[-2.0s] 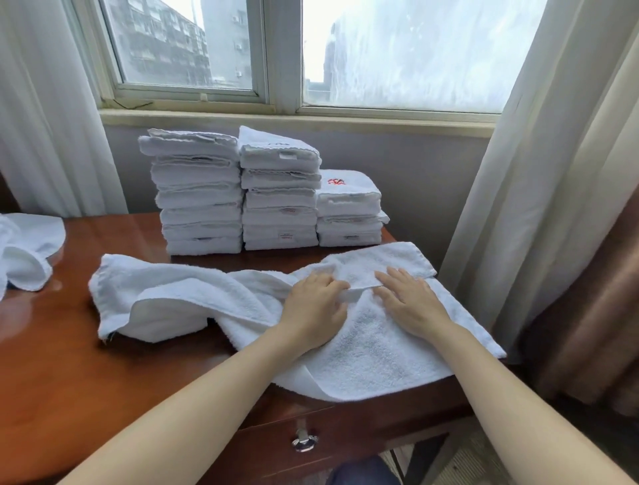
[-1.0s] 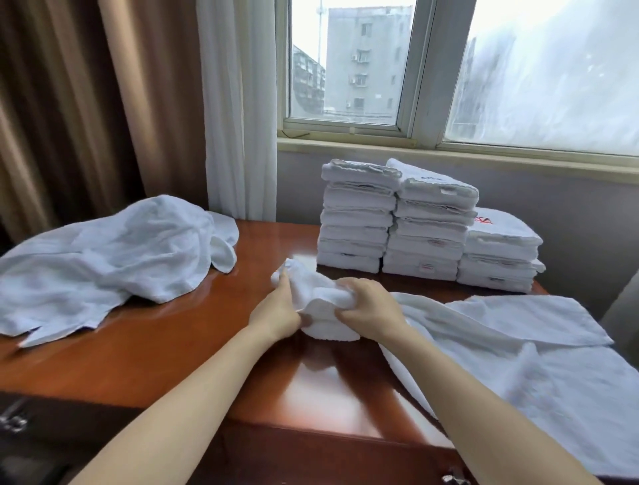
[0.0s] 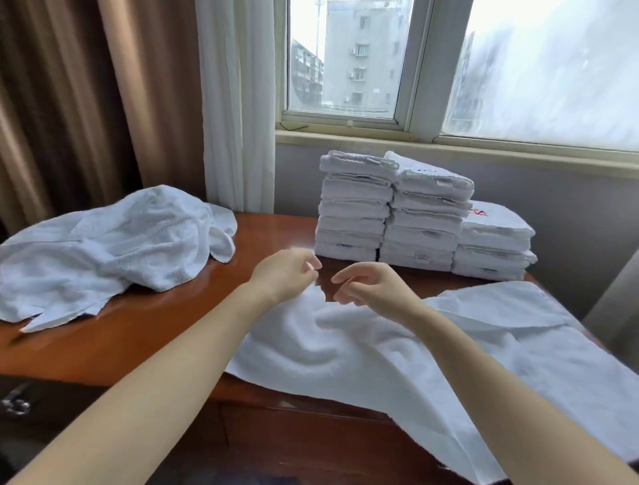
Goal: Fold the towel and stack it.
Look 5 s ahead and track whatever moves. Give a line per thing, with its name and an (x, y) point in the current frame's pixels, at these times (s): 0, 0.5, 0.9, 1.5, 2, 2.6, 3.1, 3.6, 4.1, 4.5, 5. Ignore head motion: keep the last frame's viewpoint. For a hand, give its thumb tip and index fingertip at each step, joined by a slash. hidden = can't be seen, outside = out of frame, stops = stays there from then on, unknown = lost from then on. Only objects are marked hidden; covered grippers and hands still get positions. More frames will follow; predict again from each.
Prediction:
white towel with purple flower logo: (409, 360) (403, 359) (394, 320) (398, 346) (405, 348) (424, 350) (428, 333) (416, 325) (413, 335) (434, 353) (394, 343)
left hand: (313, 268)/(321, 265) (305, 316)/(315, 306) (296, 200)/(309, 198) (310, 276)/(316, 271) (385, 305)/(382, 284) (366, 267)/(373, 262) (286, 283)/(273, 263) (242, 210)/(245, 207) (266, 294)/(263, 267) (277, 334)/(265, 300) (236, 333)/(234, 301)
right hand: (348, 289)/(332, 284) (365, 299)/(353, 295) (398, 233)/(388, 223) (391, 283)/(374, 273) (411, 306)/(424, 285) (399, 286)/(400, 266) (323, 276)/(314, 269) (334, 272)/(326, 246) (322, 288)/(311, 273) (327, 300)/(326, 292) (288, 317)/(288, 299)

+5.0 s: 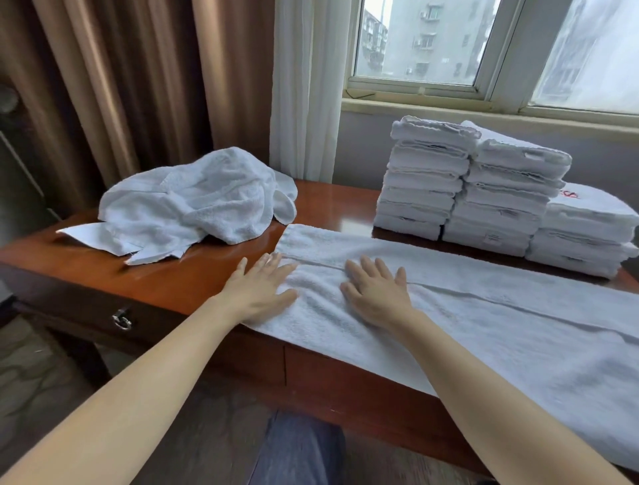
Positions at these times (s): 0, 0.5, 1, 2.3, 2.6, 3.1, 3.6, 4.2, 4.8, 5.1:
white towel with purple flower logo: (454, 320) (442, 301) (462, 297) (459, 334) (460, 330) (472, 331) (464, 338) (447, 303) (459, 324) (443, 310)
left hand: (297, 289)/(295, 260) (296, 255)/(292, 236) (288, 232)/(302, 235) (496, 283)/(520, 287) (515, 291)/(506, 295) (542, 282)/(525, 290) (536, 297)/(539, 278) (547, 316)/(553, 307) (548, 429)/(557, 402) (539, 337)/(533, 337)
right hand: (347, 281)/(346, 264) (350, 256)/(349, 249) (381, 246)/(369, 244) (630, 333)/(604, 310) outside/(634, 323) outside (571, 300)/(588, 285) (622, 325)/(623, 295) outside outside

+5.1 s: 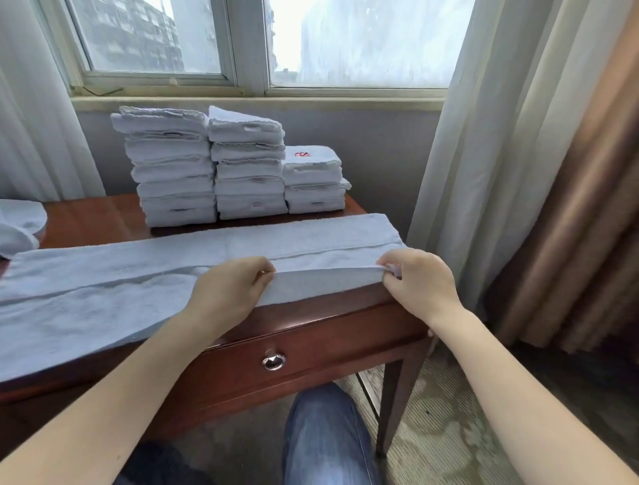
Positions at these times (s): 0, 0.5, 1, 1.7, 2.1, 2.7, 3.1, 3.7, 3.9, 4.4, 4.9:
white towel with purple flower logo: (190, 280) (256, 249) (258, 256) (250, 252) (242, 245) (221, 244) (222, 246) (216, 255) (215, 256) (208, 260) (208, 256)
left hand: (270, 268)/(271, 270) (259, 202)/(257, 206) (270, 215)/(274, 218) (240, 229)/(237, 219) (140, 256)/(128, 247) (46, 250)/(26, 250) (30, 234)/(28, 220) (15, 272)/(5, 260) outside (24, 277)/(8, 261) (11, 270)/(13, 273)
right hand: (391, 272)/(381, 265) (381, 201)/(369, 195) (374, 210)/(372, 194) (278, 222)/(268, 208) (156, 238)/(145, 228) (143, 223)/(144, 229) (143, 226)/(143, 232) (97, 267)/(107, 253) (100, 270)/(111, 254) (78, 278)/(87, 258) (76, 282)/(88, 257)

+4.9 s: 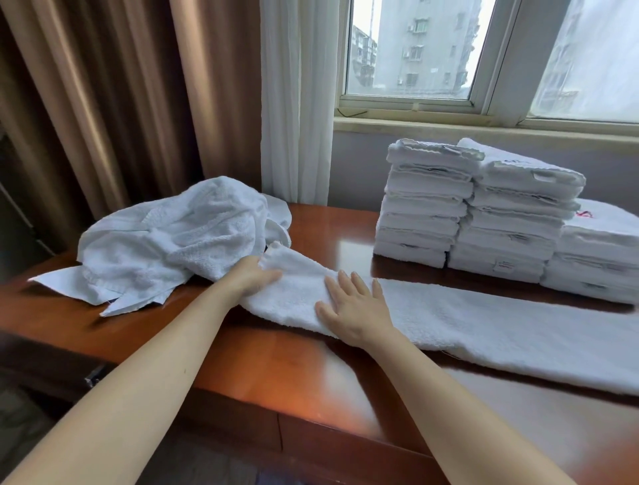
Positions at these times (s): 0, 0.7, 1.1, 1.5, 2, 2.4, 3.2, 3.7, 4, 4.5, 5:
white towel with purple flower logo: (444, 318) (535, 341) (557, 342) (554, 344) (536, 343) (485, 336) (432, 323) (432, 327) (440, 326) (460, 335) (379, 296)
left hand: (281, 272)/(277, 272) (413, 243)/(428, 259) (418, 258)/(429, 256) (418, 300)/(409, 273) (416, 303)/(419, 276) (372, 300)/(377, 274) (549, 341)/(539, 312) (600, 366)/(596, 334) (608, 362)/(610, 339) (553, 266)/(549, 273) (370, 232)/(371, 232)
right hand: (321, 301)/(327, 275) (415, 226)/(387, 241) (454, 296)/(444, 276) (466, 291)/(478, 261) (434, 316)/(437, 286) (390, 312)/(396, 284) (628, 347)/(627, 318) outside outside (532, 302)/(624, 231) (400, 264)/(397, 247)

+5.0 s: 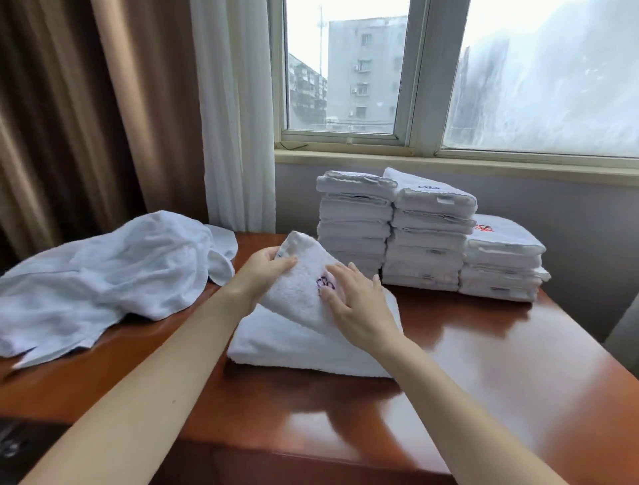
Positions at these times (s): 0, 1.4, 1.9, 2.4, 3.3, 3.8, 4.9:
white towel with purple flower logo: (310, 315) (308, 328) (357, 387) (391, 402) (634, 333) (610, 177) (552, 194)
left hand: (298, 256)/(299, 255) (293, 301)/(296, 279) (326, 335)/(317, 331) (343, 358)/(352, 313) (442, 312)/(479, 236) (517, 189)/(530, 135) (476, 204)/(473, 218)
right hand: (325, 283)/(323, 268) (345, 315)/(339, 300) (402, 338)/(419, 308) (412, 358)/(420, 318) (569, 348)/(558, 252) (592, 217)/(591, 153) (527, 221)/(517, 214)

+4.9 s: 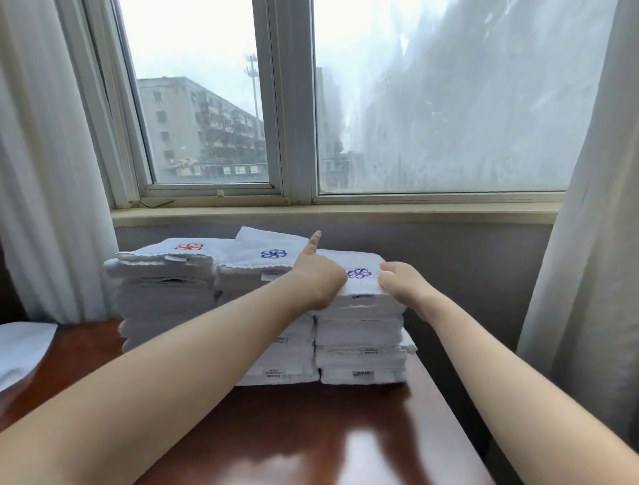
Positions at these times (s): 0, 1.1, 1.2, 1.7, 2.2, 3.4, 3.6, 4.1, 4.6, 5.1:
white towel with red flower logo: outside outside outside outside outside (91, 348) (133, 355) (239, 358) (259, 387) (262, 337)
left hand: (320, 274)/(325, 288) outside outside outside outside outside outside outside (52, 373)/(64, 378) outside
right hand: (385, 282)/(381, 271) outside outside outside outside outside outside (257, 397)/(254, 392) (292, 397)/(293, 386) (281, 464)/(276, 463)

